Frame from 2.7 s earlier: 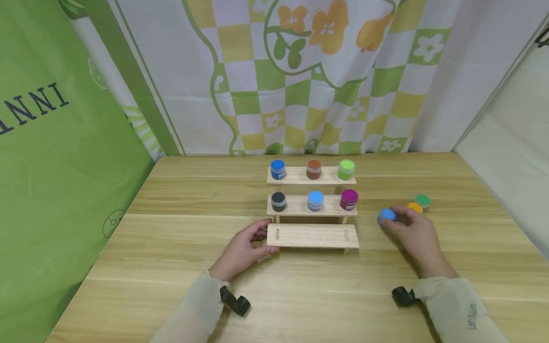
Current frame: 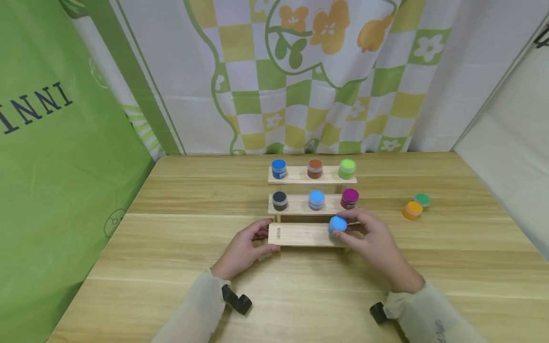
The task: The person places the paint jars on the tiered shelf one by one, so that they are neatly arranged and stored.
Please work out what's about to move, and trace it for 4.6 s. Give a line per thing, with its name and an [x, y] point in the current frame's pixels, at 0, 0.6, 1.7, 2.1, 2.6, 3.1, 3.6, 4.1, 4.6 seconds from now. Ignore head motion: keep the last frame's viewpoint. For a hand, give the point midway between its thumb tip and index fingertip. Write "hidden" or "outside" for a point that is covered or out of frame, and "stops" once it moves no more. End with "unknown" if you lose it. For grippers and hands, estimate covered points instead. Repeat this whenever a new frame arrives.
light blue paint jar: [337, 227] [312, 228] [285, 229] [282, 230] stops
right hand: [338, 225] [314, 228] [286, 227] [283, 227] [283, 227] [283, 228] [285, 229] [298, 229] [318, 225]

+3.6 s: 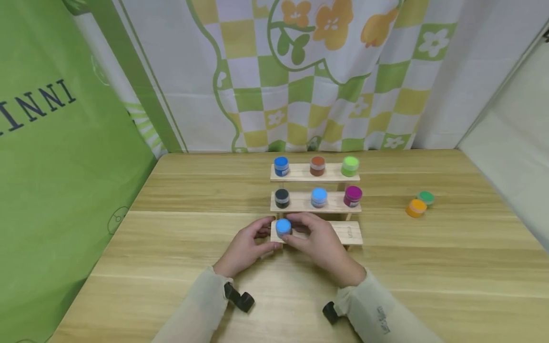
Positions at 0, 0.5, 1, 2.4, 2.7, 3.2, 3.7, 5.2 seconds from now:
orange paint jar: [416, 208] [416, 208] [416, 208] [416, 208] [416, 208] [416, 208] [414, 209] [402, 204]
right hand: [287, 227] [300, 227] [320, 223] [408, 190] [419, 191] [422, 199] [416, 202] [403, 199]

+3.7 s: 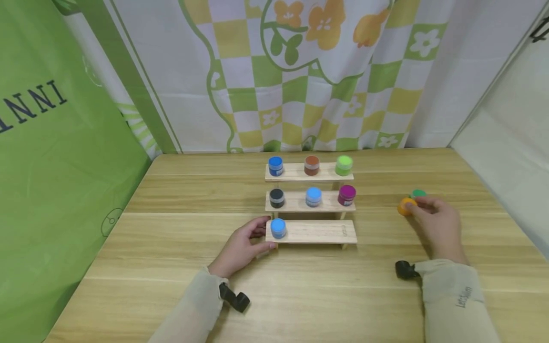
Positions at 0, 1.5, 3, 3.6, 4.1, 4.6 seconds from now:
orange paint jar: [407, 207] [395, 203] [356, 216] [332, 223] [320, 227] [315, 229]
right hand: [410, 200] [396, 198] [358, 213] [336, 222] [322, 225] [317, 228]

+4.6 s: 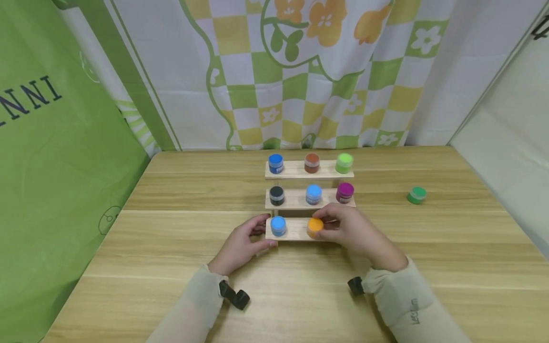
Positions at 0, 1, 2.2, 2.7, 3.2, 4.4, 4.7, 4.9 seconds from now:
right hand: [317, 226] [318, 226] [335, 218] [340, 214] [346, 210] [396, 189] [404, 188] [409, 188]

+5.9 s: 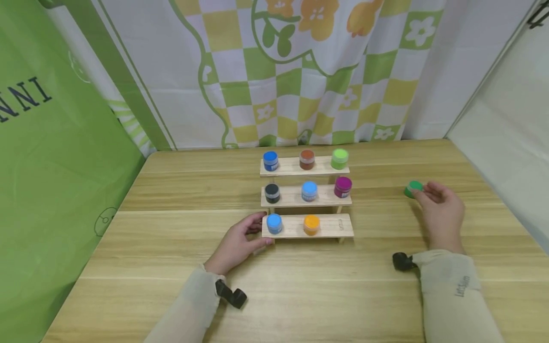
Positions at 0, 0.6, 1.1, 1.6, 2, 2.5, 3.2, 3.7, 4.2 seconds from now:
dark green paint jar: [413, 189] [413, 189] [413, 189] [411, 190] [408, 192] [403, 197] [386, 204] [367, 210] [353, 217]
right hand: [421, 185] [419, 185] [418, 183] [414, 185] [412, 187] [405, 192] [391, 198] [370, 207] [356, 214]

